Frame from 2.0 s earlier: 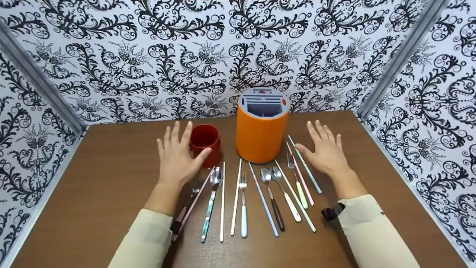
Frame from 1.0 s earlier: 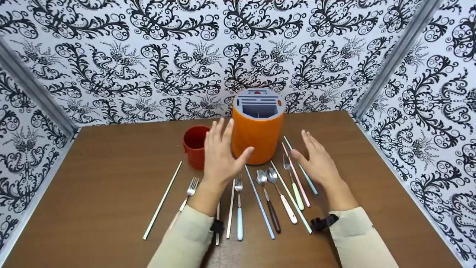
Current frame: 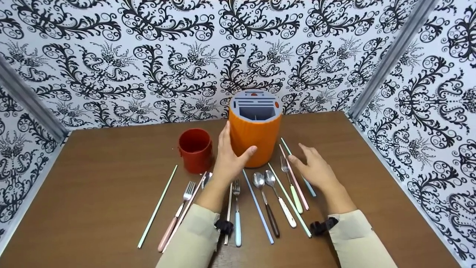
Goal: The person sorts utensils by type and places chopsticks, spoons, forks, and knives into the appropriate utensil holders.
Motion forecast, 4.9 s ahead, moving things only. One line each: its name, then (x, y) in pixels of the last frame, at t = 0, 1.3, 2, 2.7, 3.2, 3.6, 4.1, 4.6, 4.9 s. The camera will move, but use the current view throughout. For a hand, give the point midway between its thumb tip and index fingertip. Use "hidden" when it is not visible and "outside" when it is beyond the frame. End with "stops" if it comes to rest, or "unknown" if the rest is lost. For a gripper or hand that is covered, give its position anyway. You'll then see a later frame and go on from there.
light blue chopstick: (299, 167) (298, 166) (299, 167) (300, 167) (299, 162) (299, 158) (302, 153) (300, 143) (302, 134)
right hand: (297, 151) (301, 170) (302, 171) (304, 171) (304, 169) (303, 165) (304, 161) (300, 149) (300, 144)

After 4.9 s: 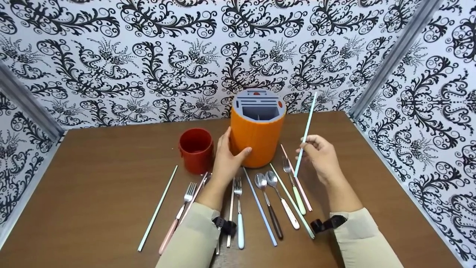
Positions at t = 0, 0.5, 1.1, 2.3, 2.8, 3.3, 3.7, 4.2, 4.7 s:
light blue chopstick: (306, 135) (308, 122) (312, 105) (306, 88) (300, 90) (295, 91) (292, 93) (279, 104) (281, 106)
right hand: (303, 145) (302, 131) (304, 114) (297, 96) (290, 98) (286, 100) (285, 100) (286, 102) (290, 104)

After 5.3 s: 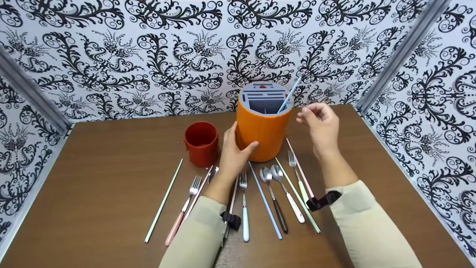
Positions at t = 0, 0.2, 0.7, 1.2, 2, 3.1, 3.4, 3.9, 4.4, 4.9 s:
right hand: (306, 111) (309, 117) (311, 131) (309, 138) (303, 143) (301, 155) (301, 160) (300, 165) (300, 166) (302, 170)

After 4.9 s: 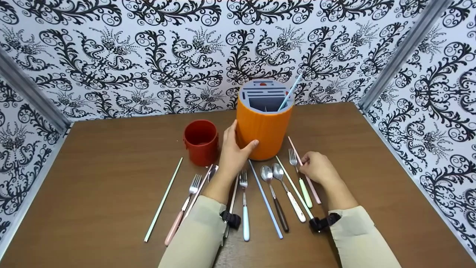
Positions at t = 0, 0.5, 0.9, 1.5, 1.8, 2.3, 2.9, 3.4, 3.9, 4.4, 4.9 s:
pink chopstick: (304, 170) (305, 170) (307, 169) (307, 166) (306, 164) (307, 159) (308, 153) (308, 148) (312, 137) (323, 108) (338, 84)
right hand: (303, 168) (304, 170) (305, 168) (307, 165) (306, 162) (308, 157) (310, 153) (310, 149) (312, 139) (319, 113) (332, 87)

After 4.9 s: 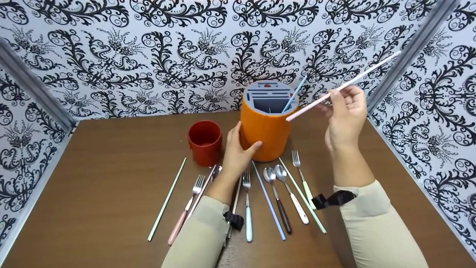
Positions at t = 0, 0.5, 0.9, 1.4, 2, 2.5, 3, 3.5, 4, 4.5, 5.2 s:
pink chopstick: (343, 86) (335, 79) (318, 85) (307, 85) (302, 87) (295, 100) stops
right hand: (337, 89) (325, 87) (311, 92) (299, 96) (298, 96) (300, 98) (303, 98) (307, 103) (313, 116) (314, 131) (309, 139)

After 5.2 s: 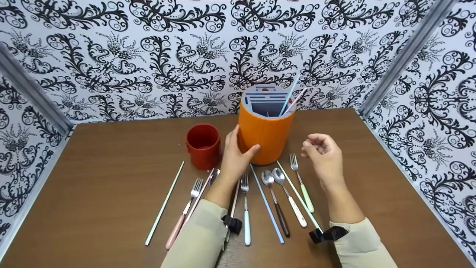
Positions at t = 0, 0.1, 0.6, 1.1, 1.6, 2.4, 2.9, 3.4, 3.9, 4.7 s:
right hand: (307, 143) (307, 144) (301, 148) (300, 151) (300, 160) (300, 176) (300, 179) stops

